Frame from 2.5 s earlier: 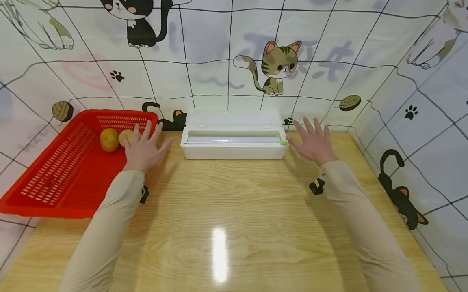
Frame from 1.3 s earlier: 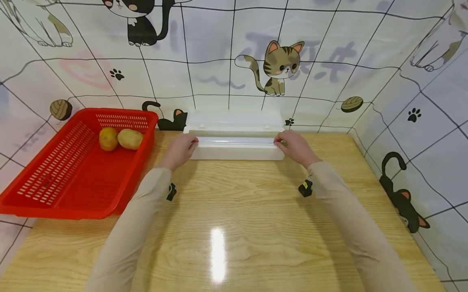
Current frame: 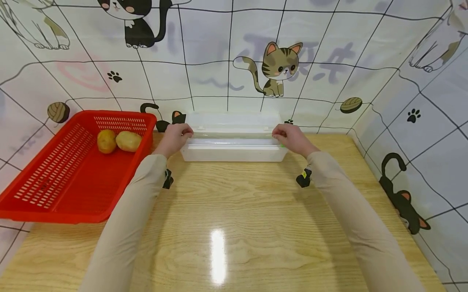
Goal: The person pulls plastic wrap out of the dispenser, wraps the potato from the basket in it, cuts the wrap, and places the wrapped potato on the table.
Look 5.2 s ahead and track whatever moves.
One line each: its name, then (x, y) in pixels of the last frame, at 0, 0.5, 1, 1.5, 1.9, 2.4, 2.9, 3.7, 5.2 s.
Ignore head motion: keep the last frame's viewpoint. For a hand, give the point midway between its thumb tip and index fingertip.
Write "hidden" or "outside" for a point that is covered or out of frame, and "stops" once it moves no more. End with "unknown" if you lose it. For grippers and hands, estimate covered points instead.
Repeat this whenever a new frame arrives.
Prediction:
clear plastic wrap sheet: (233, 140) (232, 137) (232, 134) (232, 131) (233, 128) (233, 125) (233, 121) (234, 114) (234, 102)
left hand: (195, 135) (193, 129) (190, 124) (190, 116) (188, 110) (188, 101) (186, 94) (182, 80) (174, 50)
right hand: (277, 136) (277, 130) (278, 127) (280, 120) (283, 113) (285, 104) (288, 97) (293, 83) (305, 53)

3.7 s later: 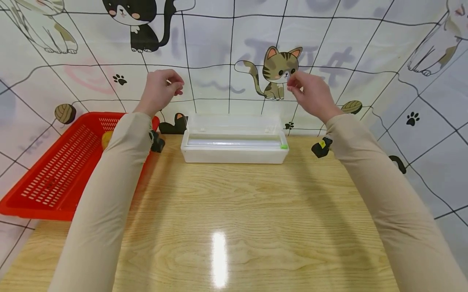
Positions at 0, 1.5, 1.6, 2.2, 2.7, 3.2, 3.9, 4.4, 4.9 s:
clear plastic wrap sheet: (235, 116) (235, 104) (235, 104) (236, 100) (236, 98) (236, 104) (235, 124) (232, 157) (232, 181)
left hand: (185, 83) (178, 55) (177, 53) (173, 42) (172, 38) (168, 46) (156, 94) (150, 158) (164, 211)
right hand: (293, 86) (304, 58) (305, 56) (311, 44) (314, 42) (321, 52) (334, 107) (327, 161) (311, 210)

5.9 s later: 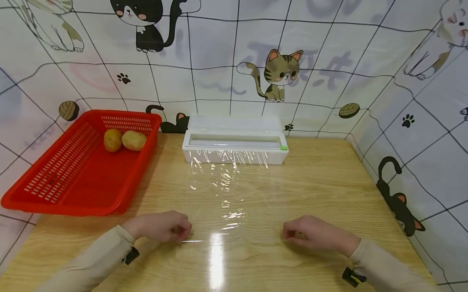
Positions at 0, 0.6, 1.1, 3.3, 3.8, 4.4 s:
left hand: (181, 241) (182, 251) (187, 231) unknown
right hand: (291, 242) (288, 249) (285, 242) (281, 228) stops

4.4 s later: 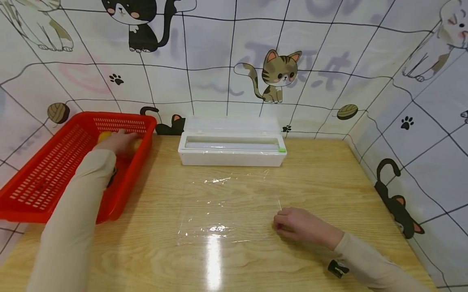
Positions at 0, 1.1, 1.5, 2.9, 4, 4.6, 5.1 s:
pale yellow oval potato: (132, 144) (122, 136) (127, 131) (206, 174) (234, 200) stops
left hand: (141, 146) (128, 138) (133, 135) (211, 178) (240, 203) (241, 206) (242, 206)

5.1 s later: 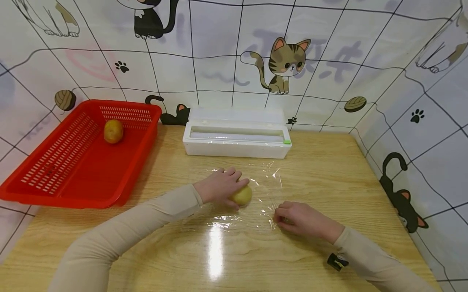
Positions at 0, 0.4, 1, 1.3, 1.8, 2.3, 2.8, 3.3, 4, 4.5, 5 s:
clear plastic wrap sheet: (233, 192) (234, 192) (234, 192) (233, 191) (234, 191) (233, 191) (235, 186) (234, 184) (235, 181) stops
left hand: (245, 198) (247, 198) (234, 194) (232, 193) (235, 193) (218, 196) (206, 224) (195, 218) (195, 199) (196, 184) (196, 182)
right hand: (281, 224) (281, 224) (281, 224) (281, 224) (280, 224) (282, 220) (283, 199) (282, 194) (281, 186) stops

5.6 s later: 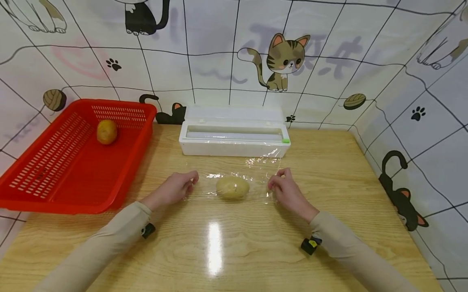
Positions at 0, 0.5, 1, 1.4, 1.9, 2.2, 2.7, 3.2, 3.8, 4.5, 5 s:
clear plastic wrap sheet: (233, 178) (233, 177) (233, 179) (233, 178) (233, 179) (233, 179) (232, 179) (232, 174) (232, 171) (233, 168) (233, 167)
left hand: (193, 184) (199, 190) (199, 193) (198, 192) (198, 194) (195, 194) (197, 193) (227, 196) (228, 189) (229, 186) (230, 183)
right hand: (276, 187) (271, 190) (271, 195) (272, 196) (272, 198) (272, 198) (264, 191) (243, 190) (237, 186) (239, 182) (241, 180)

